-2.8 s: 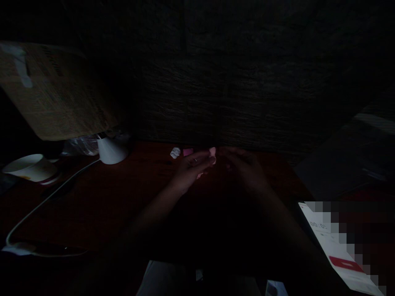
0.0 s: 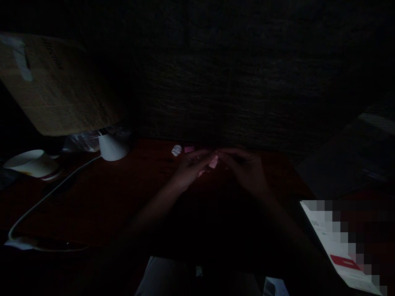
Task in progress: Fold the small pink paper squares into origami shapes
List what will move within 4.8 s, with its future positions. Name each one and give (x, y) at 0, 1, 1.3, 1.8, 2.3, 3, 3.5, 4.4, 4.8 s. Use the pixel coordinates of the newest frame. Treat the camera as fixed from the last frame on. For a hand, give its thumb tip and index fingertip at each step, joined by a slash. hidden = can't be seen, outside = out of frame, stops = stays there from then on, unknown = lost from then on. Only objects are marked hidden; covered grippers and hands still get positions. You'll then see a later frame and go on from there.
small folded pink paper: (214, 161) (214, 162) (214, 161) (214, 163) (215, 166) (216, 170) (216, 170) (214, 161) (214, 160)
left hand: (218, 155)/(217, 156) (219, 155)/(219, 160) (218, 155)/(217, 160) (220, 156)/(220, 162) (221, 159)/(221, 162) (222, 164)/(225, 165) (221, 163)/(224, 164) (217, 153)/(217, 156) (217, 153)/(217, 156)
right hand: (218, 155)/(216, 154) (220, 155)/(218, 156) (221, 154)/(218, 155) (220, 157)/(217, 157) (224, 158)/(217, 157) (222, 162)/(219, 164) (224, 162)/(221, 164) (221, 157)/(220, 151) (221, 158)/(216, 151)

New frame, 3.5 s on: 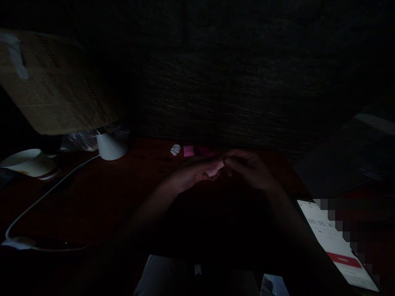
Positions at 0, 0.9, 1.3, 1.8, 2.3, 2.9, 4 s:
small folded pink paper: (215, 169) (213, 159) (213, 159) (212, 158) (212, 158) (214, 156) (215, 157)
left hand: (220, 161)/(223, 162) (216, 152)/(216, 155) (216, 151)/(216, 155) (215, 151)/(216, 154) (215, 151)/(215, 154) (215, 153)/(216, 150) (216, 154)/(215, 151)
right hand: (223, 161)/(220, 162) (220, 155)/(219, 149) (220, 156)/(215, 149) (218, 157)/(215, 149) (217, 157)/(215, 150) (219, 155)/(217, 149) (219, 155)/(219, 142)

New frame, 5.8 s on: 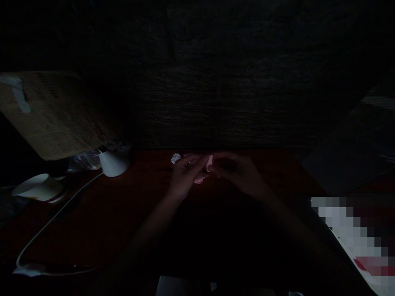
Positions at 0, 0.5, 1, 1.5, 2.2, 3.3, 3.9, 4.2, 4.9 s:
small folded pink paper: (210, 163) (211, 161) (210, 161) (209, 162) (208, 160) (211, 157) (214, 155) stops
left hand: (209, 156)/(208, 160) (209, 159)/(209, 152) (208, 156)/(208, 153) (207, 156)/(207, 157) (208, 156)/(208, 156) (211, 159)/(211, 151) (213, 163)/(214, 150) (215, 165)/(214, 150) (217, 160)/(216, 153)
right hand: (209, 169)/(207, 160) (212, 166)/(208, 158) (209, 166)/(206, 160) (208, 167)/(205, 161) (207, 166)/(205, 159) (208, 166)/(206, 158) (210, 162)/(208, 157) (217, 152)/(209, 159) (218, 150)/(212, 158)

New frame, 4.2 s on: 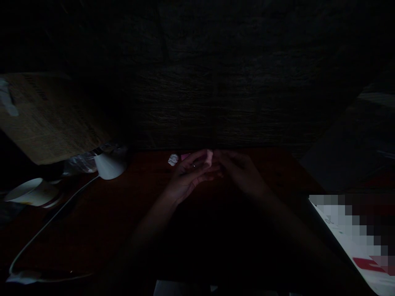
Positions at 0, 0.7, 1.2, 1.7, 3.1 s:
right hand: (212, 153)/(206, 159) (213, 151)/(208, 159) (212, 155)/(208, 157) (210, 162)/(208, 155) (210, 164)/(206, 155)

